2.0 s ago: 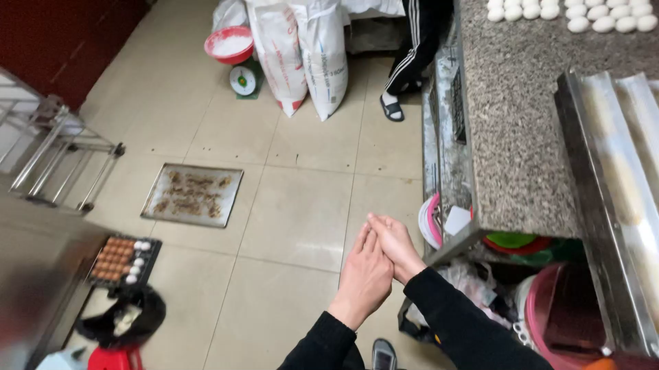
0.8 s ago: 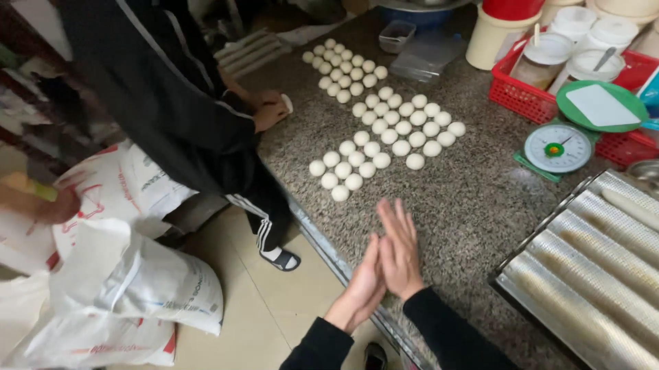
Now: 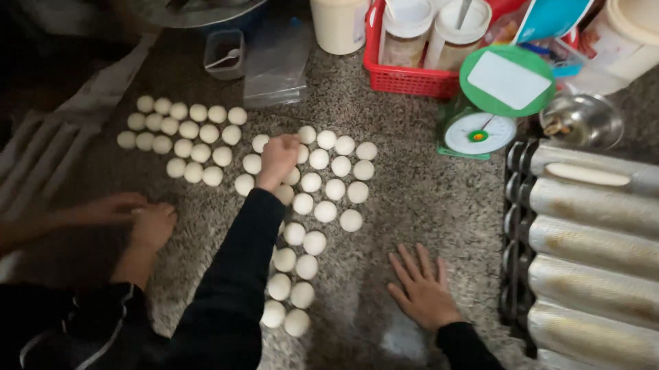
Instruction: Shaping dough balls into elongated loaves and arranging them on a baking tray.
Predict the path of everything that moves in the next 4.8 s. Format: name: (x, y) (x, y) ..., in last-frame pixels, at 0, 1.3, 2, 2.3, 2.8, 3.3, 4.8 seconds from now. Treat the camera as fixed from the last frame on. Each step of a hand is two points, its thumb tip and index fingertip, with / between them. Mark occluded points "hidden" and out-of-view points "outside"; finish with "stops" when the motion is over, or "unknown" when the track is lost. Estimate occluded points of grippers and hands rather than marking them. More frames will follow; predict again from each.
white dough piece: (307, 135) (378, 267) (447, 307) (430, 304) (385, 294) (472, 275) (405, 275)
left hand: (295, 139)/(299, 138) (370, 249)/(383, 248) (435, 306)/(435, 306) (426, 288)/(445, 327) (377, 272)/(393, 301) (466, 299)/(480, 287) (405, 294)/(406, 277)
right hand: (388, 286)/(390, 254) (381, 272)/(386, 264) (474, 292)/(442, 318) (447, 291)/(424, 306) (396, 277)/(391, 301) (481, 291)/(462, 281) (413, 294)/(415, 276)

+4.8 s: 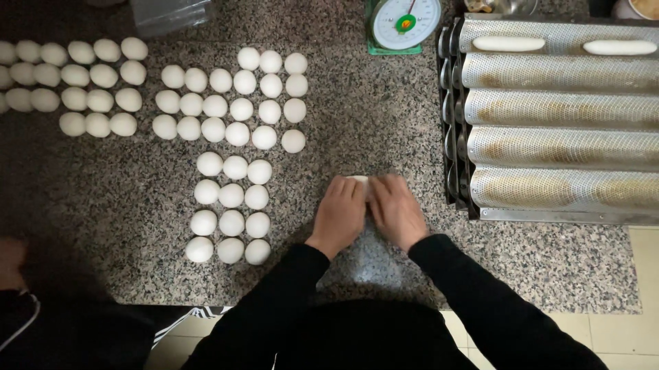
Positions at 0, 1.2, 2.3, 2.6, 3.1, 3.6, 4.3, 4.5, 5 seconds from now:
white dough piece: (359, 181) (359, 188) (365, 193) (363, 192) (364, 195) (365, 206) (369, 252) (357, 220) (370, 227)
left hand: (363, 199)/(361, 184) (365, 215)/(362, 195) (364, 225)/(363, 201) (364, 221)/(364, 197) (362, 226)/(363, 201) (364, 239)/(364, 215) (381, 298)/(362, 257) (360, 220)/(343, 191) (370, 243)/(366, 210)
right hand: (371, 198)/(370, 182) (368, 212)/(368, 193) (367, 226)/(363, 202) (365, 223)/(366, 198) (367, 228)/(364, 207) (368, 238)/(363, 219) (361, 285)/(358, 258) (352, 216)/(367, 185) (359, 239)/(360, 212)

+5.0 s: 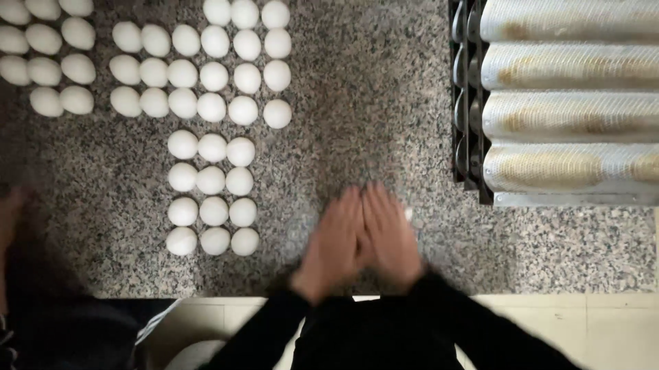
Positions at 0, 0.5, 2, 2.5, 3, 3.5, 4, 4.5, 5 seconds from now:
white dough piece: (369, 215) (360, 167) (364, 179) (368, 205) (373, 232) (379, 238) (634, 206) outside outside
left hand: (369, 233)/(364, 196) (372, 121)/(356, 87) (378, 144)/(362, 111) (380, 209)/(369, 170) (368, 247)/(364, 204) (365, 239)/(365, 228) (597, 223)/(628, 185) outside outside
right hand: (357, 226)/(358, 197) (357, 121)/(377, 90) (362, 142)/(377, 110) (363, 202)/(370, 170) (376, 254)/(389, 208) (387, 250)/(393, 233) (638, 217)/(626, 189) outside outside

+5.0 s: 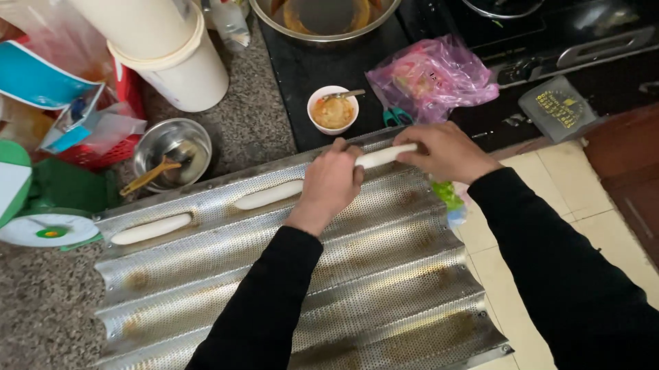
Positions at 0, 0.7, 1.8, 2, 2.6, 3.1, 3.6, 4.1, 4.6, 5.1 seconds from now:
left hand: (359, 171)/(361, 160) (307, 221)/(308, 195) outside outside outside outside outside outside outside outside
right hand: (398, 160)/(397, 145) (424, 164)/(419, 143) outside outside outside outside outside outside outside outside

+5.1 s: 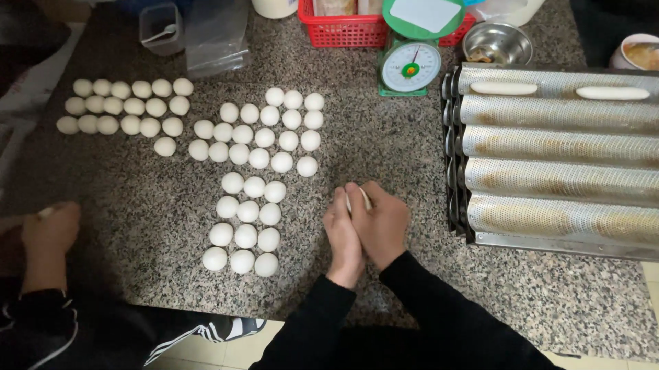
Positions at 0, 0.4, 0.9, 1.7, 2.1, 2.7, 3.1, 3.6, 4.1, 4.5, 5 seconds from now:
white dough piece: (358, 199) (379, 212) (369, 203) (369, 214) (365, 205) (365, 208) (365, 212) (366, 214) (363, 216) (365, 220) (365, 223)
left hand: (347, 188)/(362, 208) (384, 201)/(379, 208) (377, 224)/(379, 209) (362, 220)/(367, 199) (363, 230)/(364, 210) (367, 237)/(366, 214) (365, 240)/(366, 218) (365, 243)/(366, 221) (366, 240)/(365, 219) (366, 255)/(366, 228) (365, 256)/(366, 231)
right hand: (353, 186)/(354, 204) (399, 182)/(375, 192) (407, 191)/(402, 202) (369, 218)/(367, 202) (370, 231)/(364, 212) (367, 237)/(363, 216) (366, 242)/(362, 223) (368, 245)/(365, 225) (373, 240)/(370, 219) (365, 248)/(364, 229) (366, 252)/(363, 234)

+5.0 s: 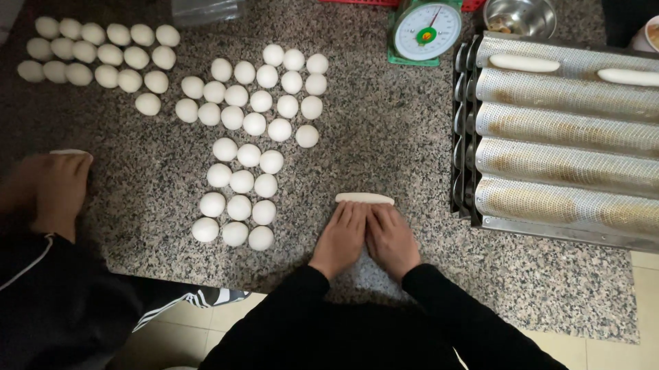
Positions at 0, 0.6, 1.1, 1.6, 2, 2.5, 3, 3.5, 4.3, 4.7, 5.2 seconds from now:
white dough piece: (364, 198) (362, 195) (365, 222) (368, 251) (359, 198) (372, 252) (366, 196) (367, 200) (368, 207) (373, 250) hidden
left hand: (362, 232)/(365, 207) (365, 224)/(366, 199) (370, 206)/(359, 207) (376, 295)/(361, 254) (368, 166)/(351, 137) (386, 304)/(372, 258) (379, 164)/(368, 137) (376, 232)/(369, 200) (381, 177)/(371, 149) (380, 289)/(374, 250) (378, 193)/(374, 169)
right hand: (364, 228)/(362, 210) (369, 224)/(367, 201) (379, 205)/(372, 199) (364, 285)/(361, 256) (356, 162)/(372, 137) (368, 292)/(368, 258) (362, 163)/(370, 140) (364, 234)/(369, 201) (367, 179)/(379, 149) (373, 283)/(375, 252) (374, 197)/(379, 170)

